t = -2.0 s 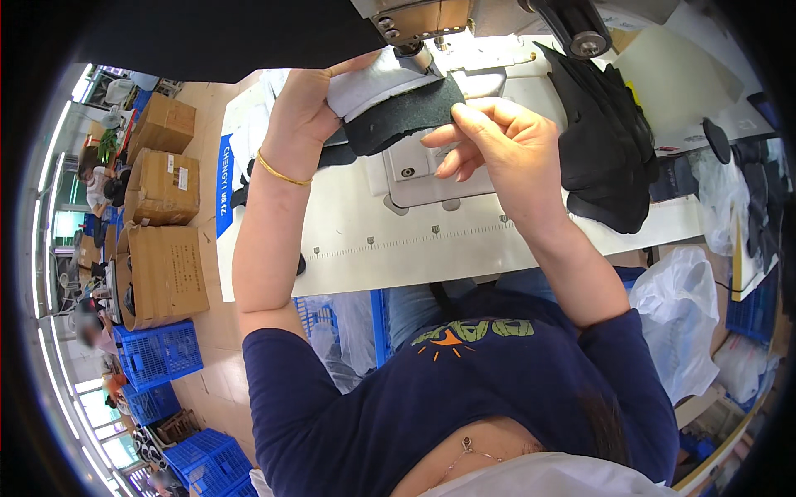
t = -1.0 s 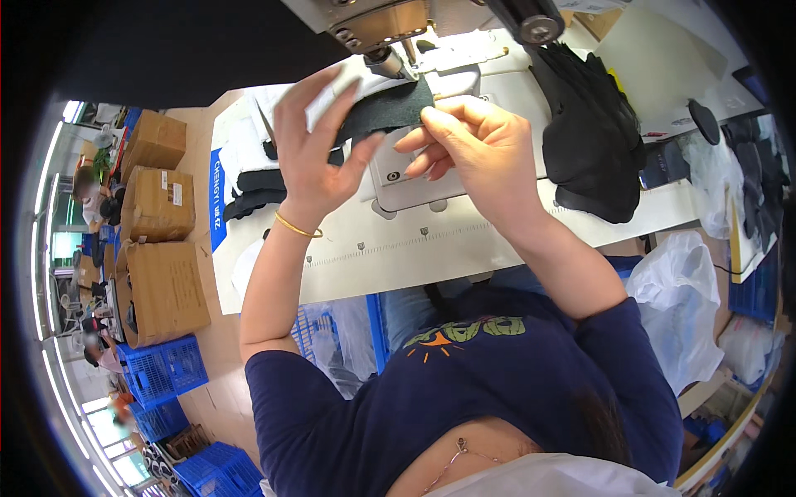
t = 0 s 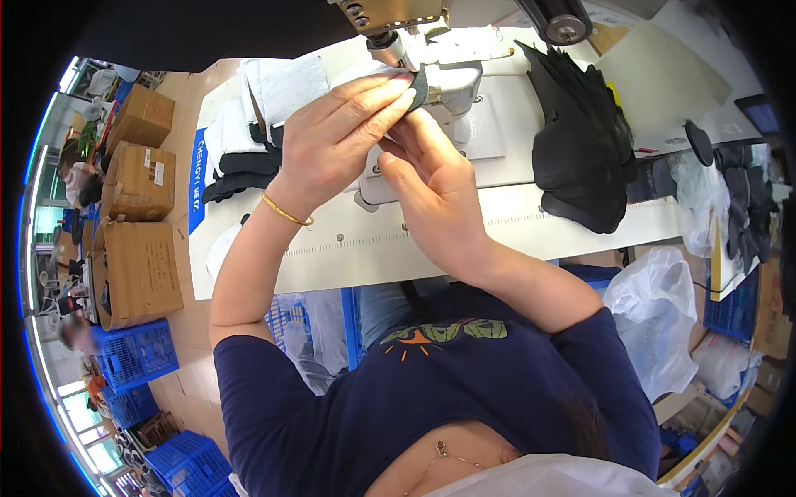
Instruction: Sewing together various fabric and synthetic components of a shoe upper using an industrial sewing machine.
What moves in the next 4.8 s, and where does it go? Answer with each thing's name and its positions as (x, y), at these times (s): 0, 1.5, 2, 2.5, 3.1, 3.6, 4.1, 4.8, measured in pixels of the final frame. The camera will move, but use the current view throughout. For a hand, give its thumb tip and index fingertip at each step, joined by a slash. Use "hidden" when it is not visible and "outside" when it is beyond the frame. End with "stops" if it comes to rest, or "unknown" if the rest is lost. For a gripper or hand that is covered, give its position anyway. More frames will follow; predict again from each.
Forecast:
white padded shoe tongue with black end and backing: (388, 80) (396, 78) (405, 94) (405, 99) (413, 107) (407, 95) (406, 87) (414, 86)
left hand: (378, 117)/(410, 93) (392, 108)/(407, 73) (384, 105)/(404, 82) (383, 108)/(412, 80) (401, 129)/(409, 106) (403, 155)/(428, 120) (405, 145)/(432, 107) (410, 139)/(425, 104)
right hand: (387, 156)/(384, 106) (403, 131)/(397, 95) (382, 147)/(388, 152) (390, 145)/(389, 152) (427, 140)/(410, 137) (438, 146)/(419, 133) (441, 136)/(418, 128) (440, 133)/(414, 127)

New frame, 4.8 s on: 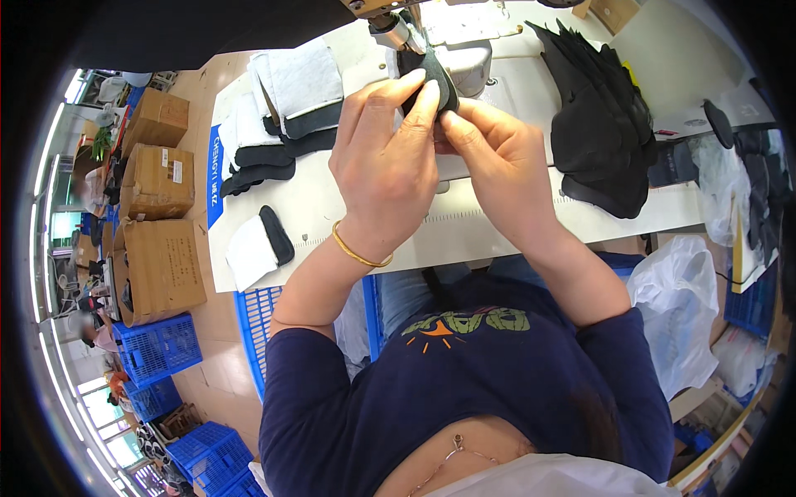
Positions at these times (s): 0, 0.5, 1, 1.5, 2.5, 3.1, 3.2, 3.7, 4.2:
white padded shoe tongue with black end and backing: (420, 70) (417, 71) (408, 70) (405, 61) (416, 59) (420, 60) (419, 60) (345, 81) (341, 83)
left hand: (420, 124)/(433, 87) (423, 132)/(437, 97) (417, 136)/(435, 94) (400, 119)/(422, 79) (405, 92)/(414, 59) (409, 94)/(420, 63) (403, 89)/(414, 63) (379, 92)/(407, 59) (389, 104)/(414, 68)
right hand: (450, 116)/(424, 111) (445, 122)/(422, 123) (441, 130)/(411, 122) (428, 126)/(398, 102) (405, 102)/(383, 101) (421, 96)/(385, 95) (418, 102)/(385, 93) (381, 106)/(370, 108) (393, 107)/(377, 116)

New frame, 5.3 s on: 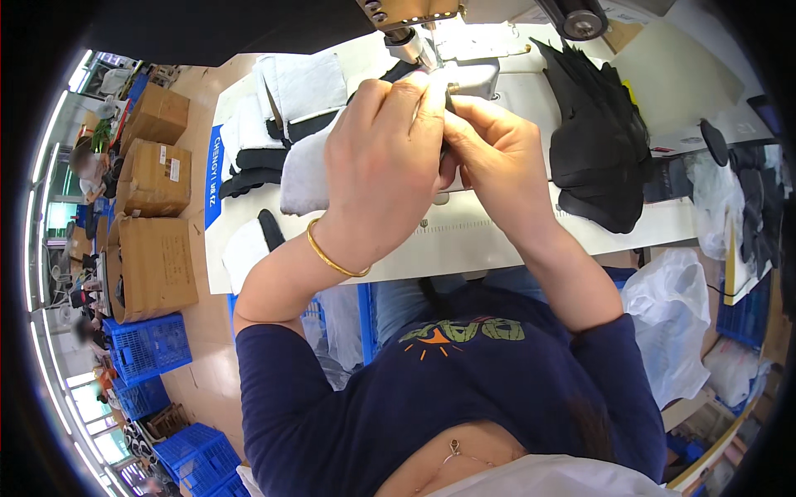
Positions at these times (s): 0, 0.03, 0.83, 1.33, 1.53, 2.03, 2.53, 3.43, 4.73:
white padded shoe tongue with black end and backing: (342, 143) (343, 142) (416, 157) (236, 242) (232, 250) (247, 225) stops
white padded lining with black end: (310, 89) (310, 89) (310, 89) (310, 89) (310, 89) (299, 102) (405, 174) (373, 156) (388, 88)
black synthetic tongue piece: (598, 155) (598, 155) (598, 155) (598, 155) (586, 130) (582, 135) (498, 166) (464, 185) (450, 93)
left hand: (428, 143)/(435, 88) (429, 140)/(435, 85) (379, 101)/(339, 68) (231, 208)/(247, 186) (228, 209)/(233, 197) (317, 80)/(293, 74) (416, 190)/(418, 162) (364, 157)/(350, 125) (359, 34)/(364, 31)
right hand: (442, 116)/(422, 115) (442, 113)/(421, 113) (452, 112)/(438, 105) (541, 125)/(549, 96) (584, 120)/(591, 84) (585, 109)/(589, 103) (512, 184)/(512, 160) (474, 208)/(458, 196) (448, 98)/(430, 113)

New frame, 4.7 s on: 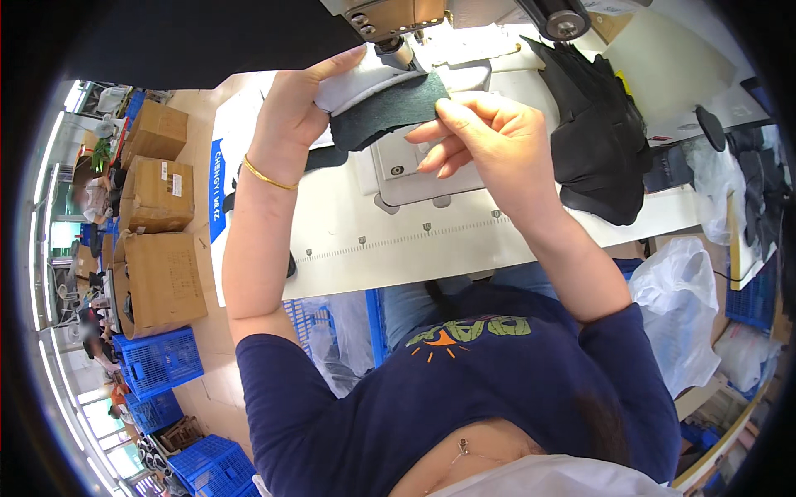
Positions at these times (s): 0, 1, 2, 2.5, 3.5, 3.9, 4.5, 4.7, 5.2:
white padded lining with black end: (379, 97) (412, 82) (413, 82) (415, 81) (416, 101) (414, 109) (429, 104) (427, 93) (416, 96)
black synthetic tongue piece: (442, 97) (438, 97) (428, 86) (426, 93) (422, 107) (418, 122) (446, 131) (445, 128) (448, 141)
left hand: (348, 43)/(354, 39) (400, 123)/(422, 91) (397, 108)/(415, 78) (400, 109)/(414, 73) (401, 109)/(414, 80) (396, 121)/(414, 86) (419, 113)/(434, 91) (419, 114)/(430, 88) (414, 155)/(439, 111)
right hand: (441, 102)/(424, 118) (420, 122)/(409, 118) (404, 134)/(393, 98) (408, 128)/(392, 102) (403, 139)/(403, 143) (404, 140)/(404, 152) (444, 133)/(432, 139) (445, 128)/(435, 136) (449, 140)/(432, 138)

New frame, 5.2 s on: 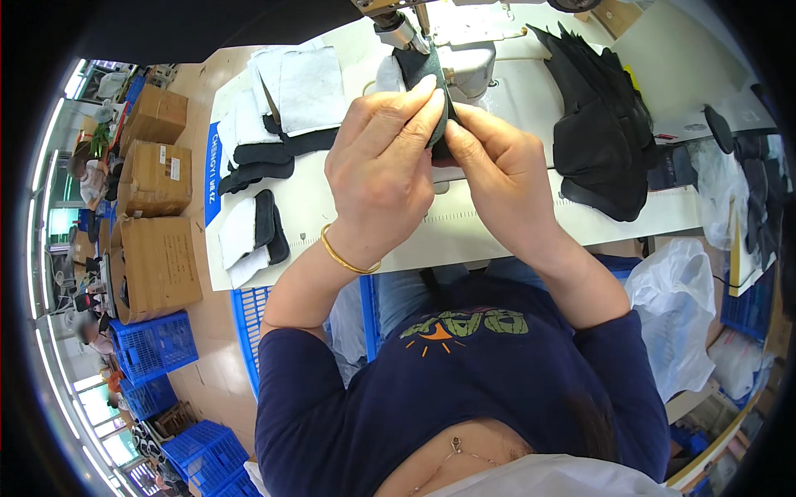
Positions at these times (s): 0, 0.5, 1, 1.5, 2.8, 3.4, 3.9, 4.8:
white padded lining with black end: (415, 75) (411, 70) (417, 63) (415, 70) (411, 63) (414, 57) stops
black synthetic tongue piece: (448, 124) (447, 125) (450, 99) (447, 102) hidden hidden hidden hidden
left hand: (412, 138)/(440, 93) (413, 135)/(442, 92) (412, 113)/(440, 75) (417, 124)/(434, 88) (403, 117)/(424, 76) (408, 100)/(418, 64) (408, 93)/(418, 63) (410, 90)/(420, 64)
right hand: (449, 124)/(431, 122) (449, 126)/(430, 122) (448, 105)/(430, 110) (442, 118)/(419, 126) (418, 125)/(393, 103) (404, 116)/(383, 89) (417, 110)/(395, 106) (418, 109)/(394, 103)

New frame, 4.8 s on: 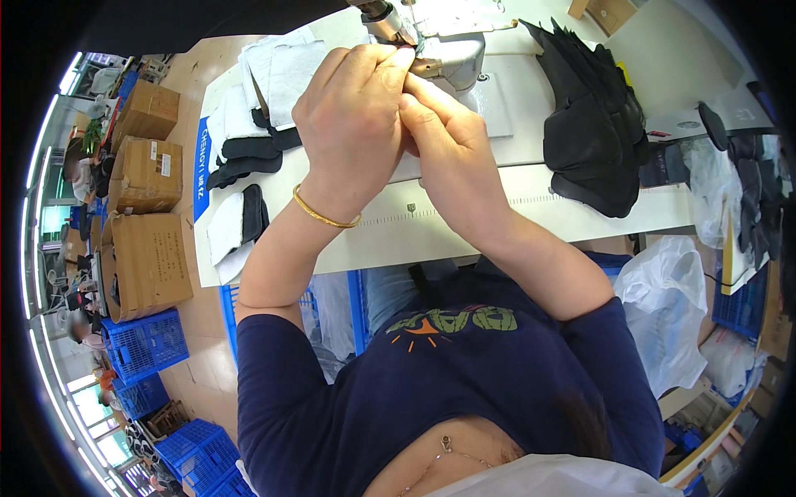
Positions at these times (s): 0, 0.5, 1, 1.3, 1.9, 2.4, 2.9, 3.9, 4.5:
white padded lining with black end: (408, 50) (340, 76) (340, 80) (334, 84) (350, 109) (362, 107) (386, 104) (227, 224) (230, 217)
black synthetic tongue piece: hidden (378, 114) (372, 140) (384, 137) (423, 151) (430, 132) (434, 132) hidden hidden
white padded lining with black end: (289, 81) (289, 81) (289, 81) (289, 81) (289, 81) (289, 81) (289, 81) (289, 81) (271, 120)
black synthetic tongue piece: (592, 140) (592, 140) (592, 140) (592, 140) (592, 140) (592, 140) (592, 140) (579, 114) (587, 113)
left hand: (397, 83)/(407, 56) (366, 94)/(399, 56) (370, 100)/(407, 56) (369, 101)/(405, 59) (400, 131)/(426, 86) (396, 102)/(431, 62) (417, 117)/(422, 61) (214, 182)/(219, 162) (315, 79)/(307, 74)
right hand: (405, 101)/(381, 96) (385, 115)/(373, 106) (381, 124)/(368, 111) (392, 122)/(378, 89) (425, 119)/(408, 110) (431, 93)/(415, 86) (434, 89)/(417, 85) (575, 105)/(588, 62) (613, 85)/(615, 73)

